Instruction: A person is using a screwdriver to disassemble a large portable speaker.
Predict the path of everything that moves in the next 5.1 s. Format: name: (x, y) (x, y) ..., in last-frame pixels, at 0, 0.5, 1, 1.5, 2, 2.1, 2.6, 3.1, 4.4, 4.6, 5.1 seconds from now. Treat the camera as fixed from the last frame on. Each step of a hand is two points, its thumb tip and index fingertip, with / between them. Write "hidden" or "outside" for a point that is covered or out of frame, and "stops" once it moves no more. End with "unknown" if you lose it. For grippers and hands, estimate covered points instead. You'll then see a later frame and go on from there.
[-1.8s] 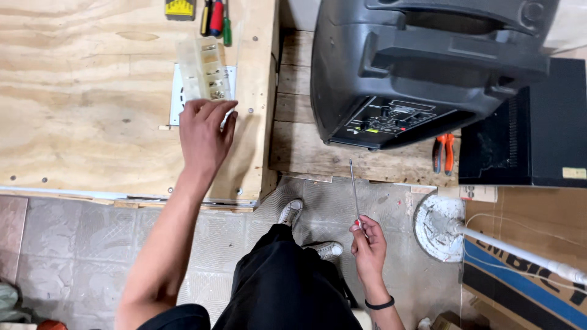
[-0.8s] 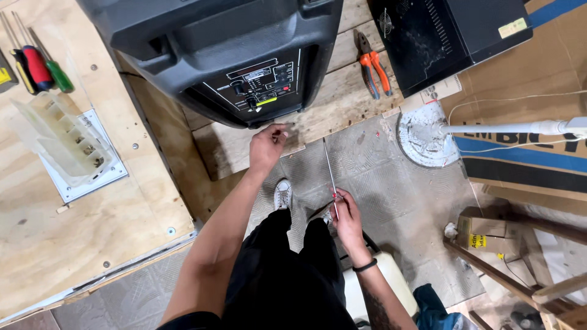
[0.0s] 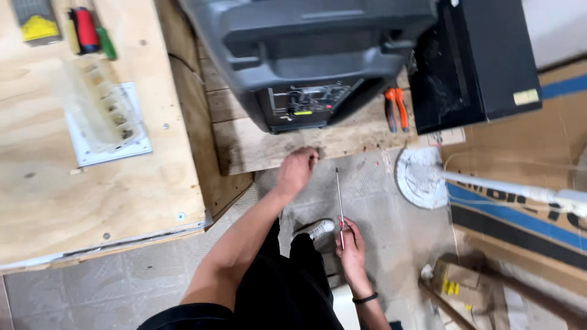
long screwdriver with red handle: (340, 209) (299, 186) (294, 191) (310, 185) (330, 173) (330, 167) (329, 160) (331, 160) (324, 167) (328, 161) (327, 161)
left hand: (310, 157)/(314, 156) (161, 157)/(157, 155) (87, 113)/(107, 111) (269, 161)/(265, 139) (335, 141)/(335, 122) (334, 137)/(335, 117) (333, 130)/(332, 112) (332, 127)/(334, 111) (330, 121)/(334, 111) (330, 117)/(333, 111) (327, 110)/(333, 112)
right hand: (345, 227)/(337, 217) (311, 205)/(303, 194) (304, 207)/(297, 197) (315, 206)/(311, 192) (330, 196)/(332, 176) (330, 192)/(332, 171) (329, 187)/(331, 166) (326, 185)/(335, 166) (330, 189)/(319, 178) (323, 187)/(327, 181) (324, 186)/(330, 184)

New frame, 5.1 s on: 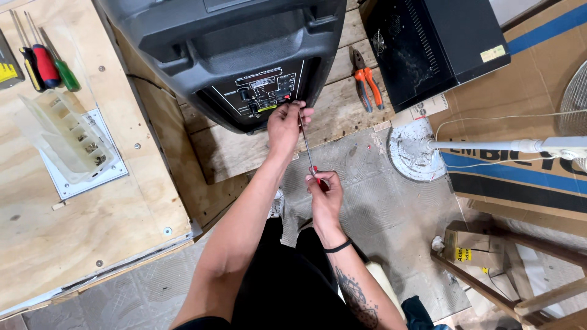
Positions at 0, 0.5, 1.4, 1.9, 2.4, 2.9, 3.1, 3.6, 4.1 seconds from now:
long screwdriver with red handle: (308, 152) (307, 155) (307, 152) (312, 154) (311, 151) (311, 158) (312, 162) (331, 155) (314, 99)
right hand: (310, 177)/(316, 174) (314, 177)/(310, 165) (307, 178)/(315, 165) (311, 183)/(317, 177) (310, 178)/(321, 168) (316, 188)/(316, 179) (318, 193)/(317, 182) (309, 167)/(317, 178) (277, 112)/(299, 129)

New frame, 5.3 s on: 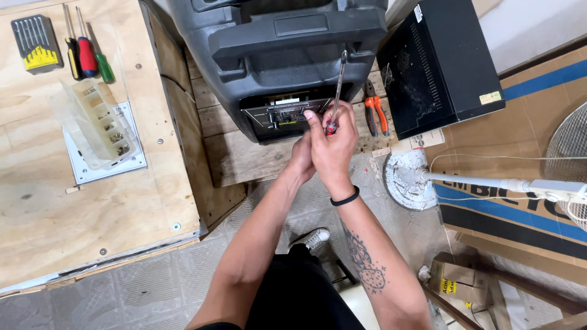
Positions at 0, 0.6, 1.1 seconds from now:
long screwdriver with red handle: (338, 94) (350, 89) (354, 151)
black speaker control panel: (286, 116) (294, 118) (292, 151)
left hand: (316, 131)/(323, 137) (243, 154)/(242, 149) (251, 141)/(272, 148)
right hand: (307, 110)/(326, 127) (316, 111)/(335, 127) (320, 156)/(336, 163)

